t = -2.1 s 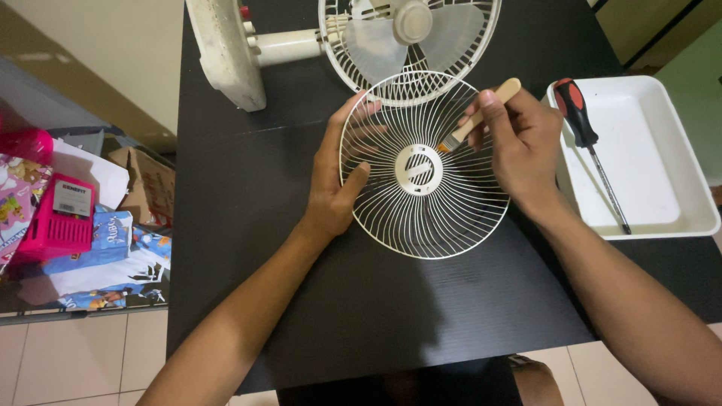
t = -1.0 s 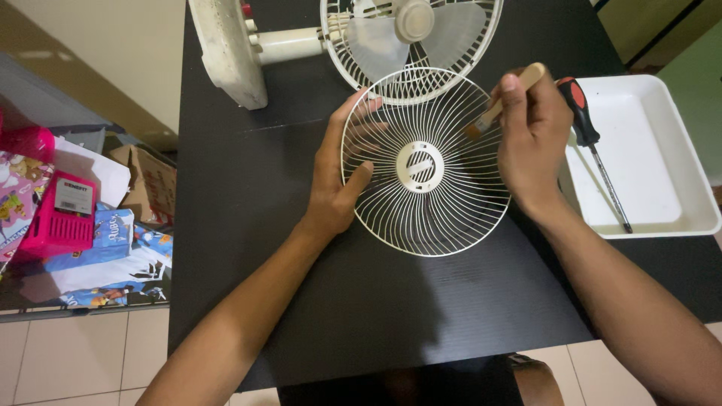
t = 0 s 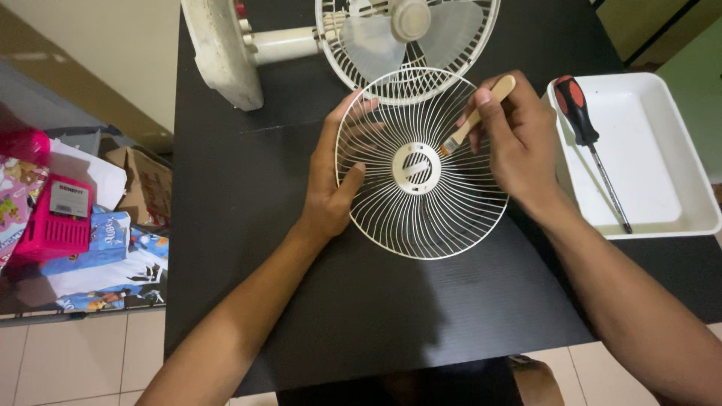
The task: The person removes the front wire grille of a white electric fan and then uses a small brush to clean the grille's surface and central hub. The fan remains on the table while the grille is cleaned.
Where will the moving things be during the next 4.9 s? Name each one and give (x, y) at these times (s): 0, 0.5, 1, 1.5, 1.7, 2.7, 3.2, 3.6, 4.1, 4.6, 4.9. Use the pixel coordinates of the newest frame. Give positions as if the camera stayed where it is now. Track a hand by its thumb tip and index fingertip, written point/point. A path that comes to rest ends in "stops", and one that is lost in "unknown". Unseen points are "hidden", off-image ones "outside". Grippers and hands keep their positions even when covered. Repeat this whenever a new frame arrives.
white round wire fan grille: (419, 167) (421, 161) (419, 169) (416, 187) (410, 186) (398, 175) stops
small wooden-handled brush: (476, 116) (471, 118) (465, 129) (461, 123) (467, 120) (439, 130) (442, 130) (446, 136) (450, 135) (457, 132) (472, 124)
left hand: (368, 166)/(356, 95) (371, 175)/(348, 90) (372, 167)/(370, 107) (421, 241)/(434, 158) (414, 243)/(434, 176) (436, 226)/(413, 161) stops
right hand: (483, 89)/(474, 101) (471, 100)/(464, 107) (462, 111)/(460, 117) (460, 121)/(459, 119) (466, 116)/(467, 120) (443, 136)/(436, 122) (451, 127)/(444, 119) (457, 125)/(446, 124) (466, 121)/(451, 121) (473, 121)/(464, 118) (484, 116)/(476, 115)

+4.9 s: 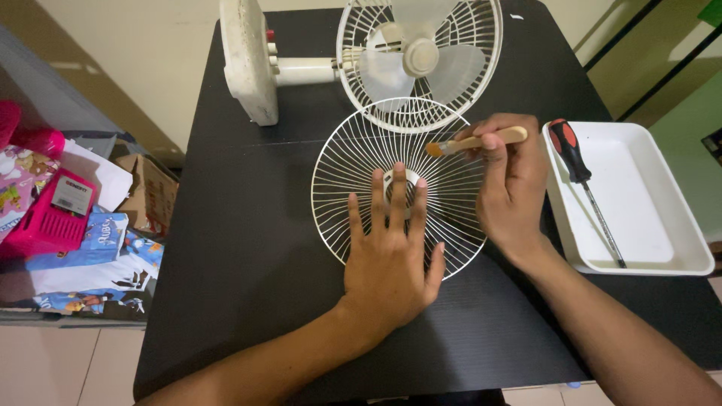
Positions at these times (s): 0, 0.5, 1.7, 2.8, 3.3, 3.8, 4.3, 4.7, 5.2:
small wooden-handled brush: (476, 142) (457, 148) (465, 147) (461, 151) (462, 152) (481, 150) (458, 153) stops
right hand: (487, 135)/(480, 135) (463, 137)/(455, 139) (481, 129)/(468, 132) (469, 133)/(466, 132) (473, 134)/(467, 132) (495, 130)/(488, 135) (456, 142)/(453, 142) (457, 140)/(452, 147) (466, 137)/(454, 144)

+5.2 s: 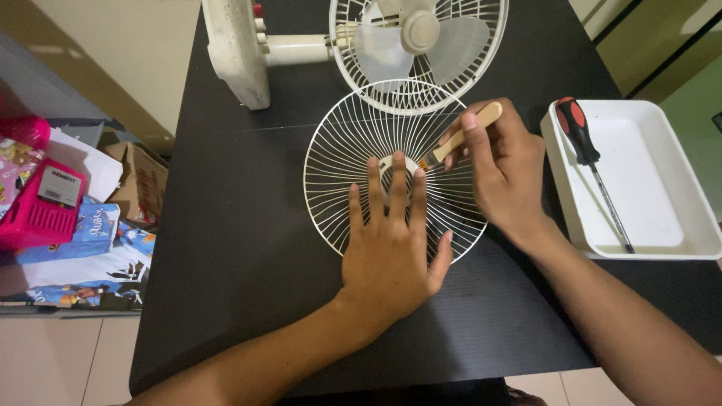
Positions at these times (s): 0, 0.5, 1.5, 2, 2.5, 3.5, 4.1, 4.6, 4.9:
left hand: (446, 233)/(414, 168) (448, 234)/(416, 170) (446, 233)/(416, 176) (447, 232)/(415, 177) (446, 233)/(414, 176) (444, 231)/(414, 175) (444, 231)/(412, 173) (444, 231)/(414, 175) (446, 231)/(400, 179)
right hand: (469, 116)/(456, 125) (479, 113)/(467, 119) (457, 126)/(450, 129) (464, 123)/(452, 130) (469, 124)/(453, 129) (477, 120)/(461, 125) (491, 114)/(476, 121) (482, 119)/(473, 124) (484, 118)/(474, 127)

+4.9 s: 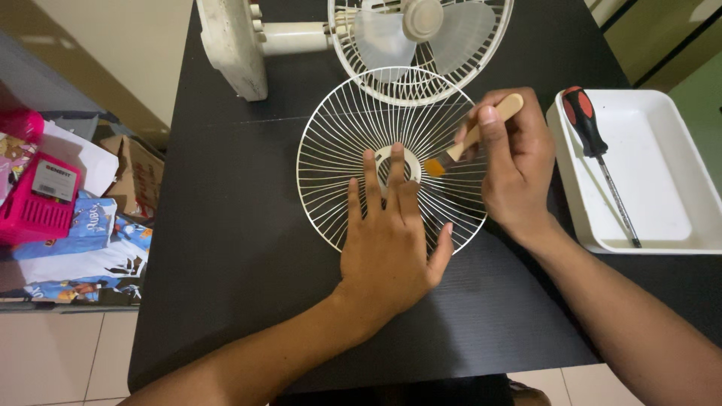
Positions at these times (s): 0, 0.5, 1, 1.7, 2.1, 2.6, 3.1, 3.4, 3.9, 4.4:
small wooden-handled brush: (474, 134) (456, 137) (455, 137) (456, 136) (467, 139) (450, 143) (454, 144) (457, 149) (446, 151) (460, 151)
right hand: (489, 110)/(478, 119) (459, 119)/(448, 121) (455, 121)/(447, 118) (463, 116)/(453, 121) (466, 114)/(462, 122) (443, 133)/(447, 134) (451, 130)/(454, 131) (447, 134)/(456, 135) (440, 144)/(443, 143) (455, 130)/(462, 136)

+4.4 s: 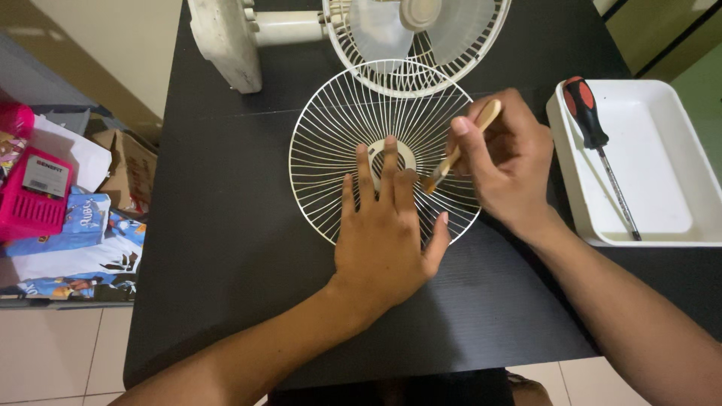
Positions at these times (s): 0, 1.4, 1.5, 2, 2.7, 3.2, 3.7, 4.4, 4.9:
white round wire fan grille: (389, 159) (390, 165) (388, 167) (401, 188) (402, 198) (405, 196) stops
small wooden-handled brush: (461, 145) (456, 154) (454, 156) (447, 138) (431, 133) (419, 142) (432, 147) (430, 138) (443, 134)
left hand: (443, 218)/(405, 169) (332, 115)/(302, 79) (310, 105)/(288, 80) (324, 106)/(336, 135) (409, 233)/(386, 158) (414, 230)/(383, 147) (415, 230)/(386, 151) (411, 216)/(378, 115) (418, 226)/(385, 123)
right hand: (456, 123)/(464, 129) (444, 122)/(444, 133) (440, 126)/(442, 133) (441, 135)/(439, 129) (462, 149)/(434, 135) (449, 154)/(420, 135) (439, 135)/(428, 141) (435, 142)/(423, 135) (452, 119)/(439, 126)

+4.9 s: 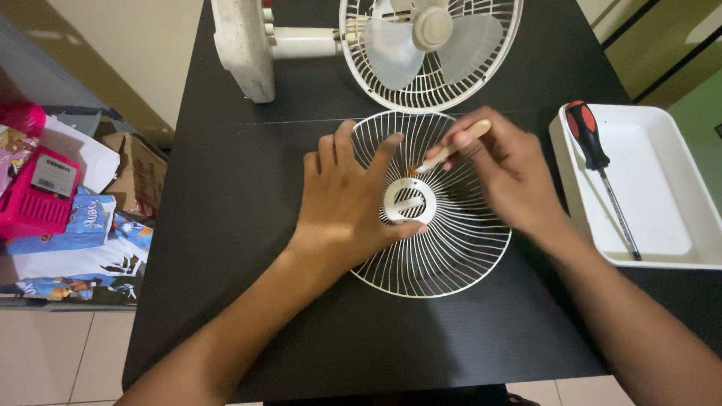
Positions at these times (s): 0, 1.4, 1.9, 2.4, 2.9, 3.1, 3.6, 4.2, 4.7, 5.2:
white round wire fan grille: (413, 203) (413, 188) stops
small wooden-handled brush: (450, 148) (458, 138) (477, 127) (467, 134) (473, 133) (491, 130) (464, 133) (467, 136) (495, 128) (471, 136)
left hand: (423, 235)/(395, 135) (424, 219)/(410, 131) (421, 214)/(408, 130) stops
right hand: (459, 134)/(446, 140) (474, 129)/(457, 131) (492, 125)/(481, 127) (475, 124)/(467, 126) (488, 116)/(476, 121) (498, 113)/(507, 117) (470, 131)/(466, 128) (477, 121)/(466, 125) (512, 118)/(503, 120) (473, 125)/(470, 125)

